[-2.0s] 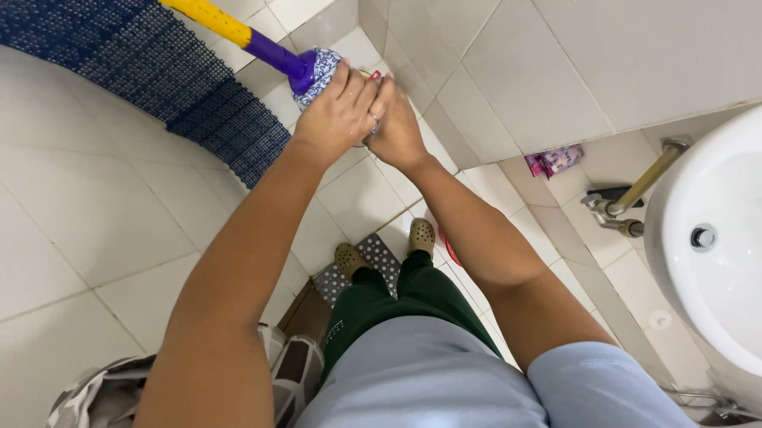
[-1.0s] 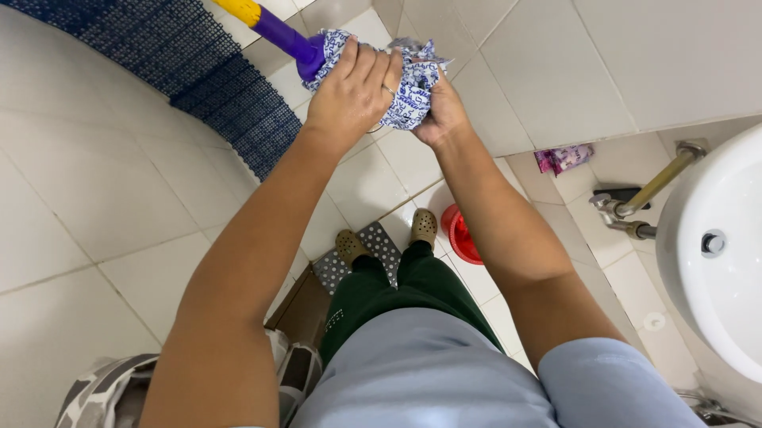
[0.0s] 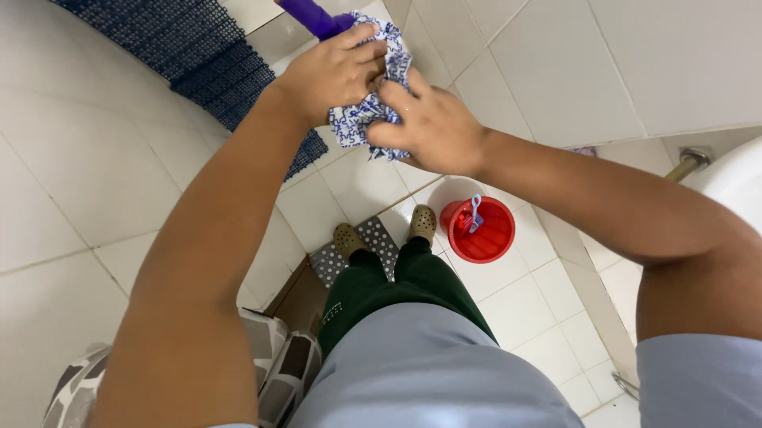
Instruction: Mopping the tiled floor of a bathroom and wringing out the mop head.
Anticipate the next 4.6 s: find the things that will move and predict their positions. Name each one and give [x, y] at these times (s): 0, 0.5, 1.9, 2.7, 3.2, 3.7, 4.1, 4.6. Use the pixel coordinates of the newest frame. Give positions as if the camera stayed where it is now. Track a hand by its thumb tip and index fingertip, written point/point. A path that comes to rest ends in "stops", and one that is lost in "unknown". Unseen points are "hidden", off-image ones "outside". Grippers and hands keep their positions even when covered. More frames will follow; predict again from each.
mop with yellow handle and blue-white head: [363, 59] [354, 41] [379, 13] [382, 29] [342, 24] [343, 33] [331, 44] [322, 50]
left hand: [365, 91]/[375, 74] [372, 85]/[380, 73] [384, 86]/[400, 61] [398, 53]/[391, 32] [356, 36]/[347, 12] [352, 58]/[339, 31] [368, 80]/[355, 56] [352, 81]/[333, 48]
right hand: [394, 145]/[382, 140] [423, 120]/[423, 108] [383, 107]/[404, 64] [383, 120]/[425, 56] [365, 115]/[385, 78] [368, 112]/[382, 78] [361, 124]/[372, 80] [351, 134]/[372, 67]

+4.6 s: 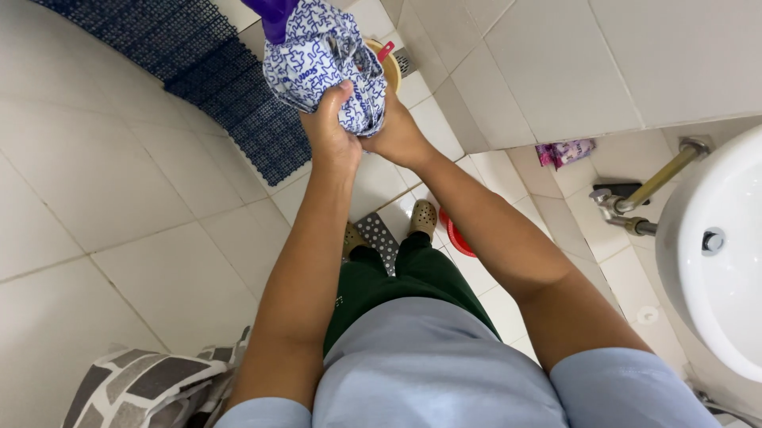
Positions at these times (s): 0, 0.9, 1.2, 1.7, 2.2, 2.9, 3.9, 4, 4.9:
mop with yellow handle and blue-white head: [316, 59] [306, 60] [303, 62] [302, 67] [303, 57] [287, 42] [282, 45] [268, 51] [277, 60]
left hand: [346, 87]/[326, 57] [333, 89]/[316, 61] [331, 89]/[315, 59] [328, 99]/[305, 67] [337, 85]/[314, 67] [359, 91]/[315, 60] [334, 71]/[312, 48] [326, 71]/[305, 50] [335, 75]/[311, 63]
right hand: [348, 140]/[365, 74] [338, 136]/[343, 88] [337, 134]/[342, 93] [371, 117]/[382, 40] [305, 96]/[309, 52] [289, 95]/[312, 41] [306, 77]/[331, 26] [326, 72]/[345, 38] [361, 60]/[348, 70]

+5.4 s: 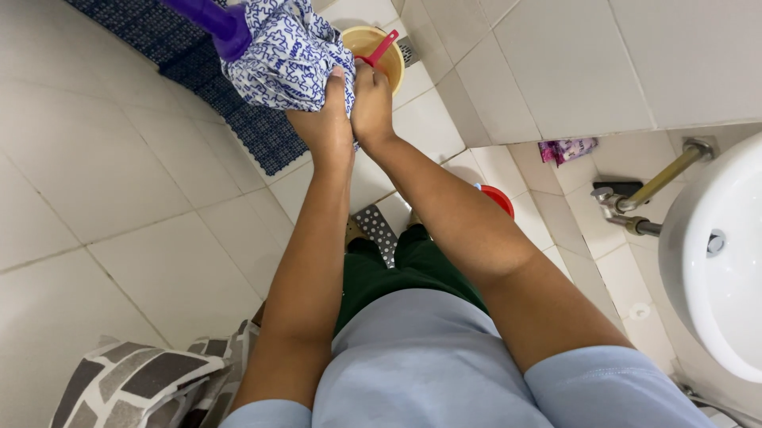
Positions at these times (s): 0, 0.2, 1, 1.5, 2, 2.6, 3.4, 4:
mop with yellow handle and blue-white head: [280, 56] [279, 55] [282, 57] [282, 37] [294, 27] [289, 28] [284, 39] [281, 61]
left hand: [340, 70]/[310, 56] [338, 70]/[315, 55] [342, 81]/[309, 61] [360, 91]/[313, 61] [325, 31]/[275, 17] [313, 34]/[272, 9] [307, 51]/[254, 13] [300, 74]/[255, 34]
right hand: [362, 63]/[347, 65] [360, 65]/[348, 65] [298, 37]/outside [289, 74]/outside [299, 57]/outside [297, 64]/outside [297, 96]/[289, 66] [291, 106]/[285, 85]

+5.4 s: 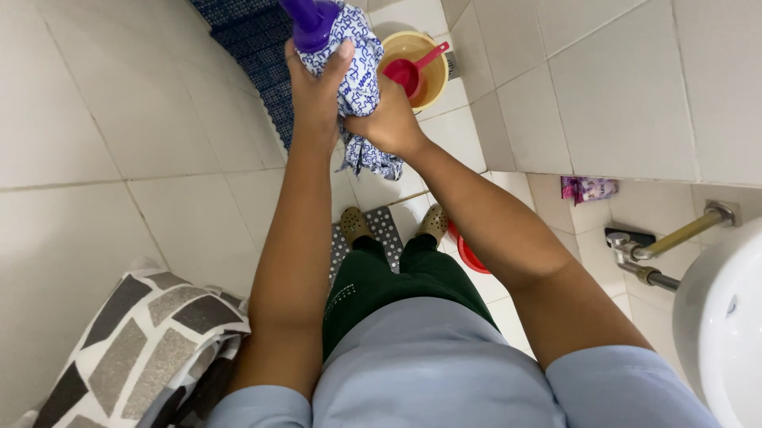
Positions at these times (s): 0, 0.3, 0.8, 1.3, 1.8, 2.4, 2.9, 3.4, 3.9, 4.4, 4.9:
mop with yellow handle and blue-white head: [349, 65] [345, 58] [336, 63] [326, 61] [329, 59] [315, 58] [315, 53] [317, 50] [329, 40] [355, 38] [342, 86]
left hand: [349, 59]/[305, 30] [398, 161]/[339, 89] [392, 154]/[380, 122] [393, 131]/[376, 111] [379, 150]/[366, 117] [383, 116]/[369, 94] [387, 116]/[367, 93] [384, 107]/[365, 89] [392, 115]/[380, 102] [384, 128]/[346, 74] outside
right hand: [347, 120]/[346, 89] [349, 115]/[348, 84] [343, 128]/[335, 88] [339, 122]/[333, 86] [339, 123]/[333, 86] [316, 122]/[350, 43] [328, 100]/[345, 42] [330, 96]/[343, 28] [335, 82]/[351, 20] [359, 76]/[376, 20] [391, 161]/[407, 101]

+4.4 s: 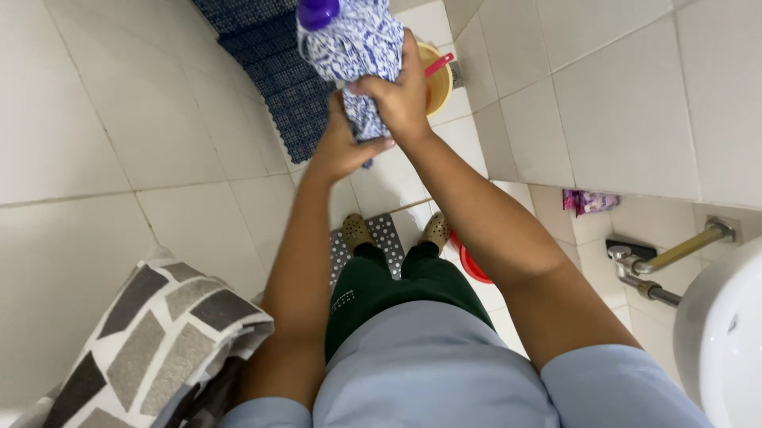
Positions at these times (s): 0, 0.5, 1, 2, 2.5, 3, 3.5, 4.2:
mop with yellow handle and blue-white head: [352, 50] [340, 96] [382, 138] [514, 248] outside outside outside outside
left hand: [381, 137]/[343, 84] outside [346, 46]/[344, 35] [476, 308]/[473, 298] [497, 384]/[500, 368] outside outside outside
right hand: [356, 86]/[373, 32] [389, 170]/[403, 111] [441, 223]/[451, 190] outside/[592, 399] outside outside outside outside

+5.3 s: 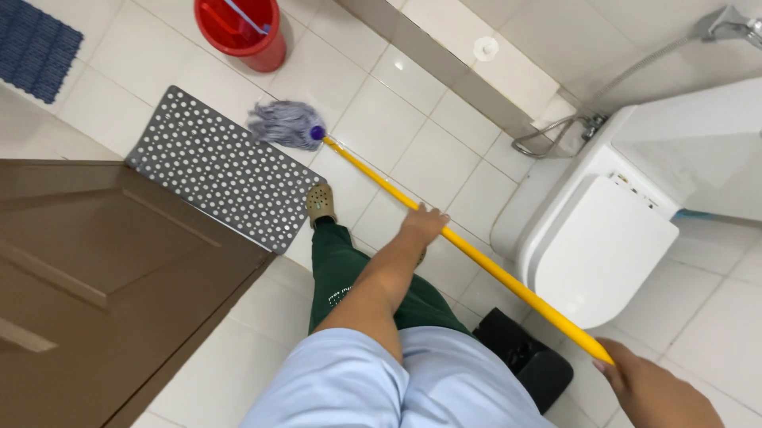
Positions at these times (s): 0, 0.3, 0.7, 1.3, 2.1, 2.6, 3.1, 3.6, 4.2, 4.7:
mop with yellow handle and blue-white head: [443, 232] [465, 245] [436, 196] [418, 130] [567, 235] [523, 213] [593, 276] [607, 289] [438, 221] [511, 262]
left hand: [434, 230]/[444, 220] [468, 247]/[472, 242] [432, 202]/[438, 188] [437, 179]/[438, 149] [579, 262]/[586, 247] [496, 217]/[493, 204] [606, 303]/[612, 283] [646, 332]/[648, 309] [448, 223]/[447, 214] [551, 277]/[553, 266]
right hand: [597, 368]/[607, 354] [606, 400]/[617, 389] [514, 308]/[523, 299] [494, 225]/[500, 210] [724, 341]/[737, 334] [634, 262]/[637, 250] outside/[756, 407] outside [553, 290]/[550, 266] [738, 388]/[741, 353]

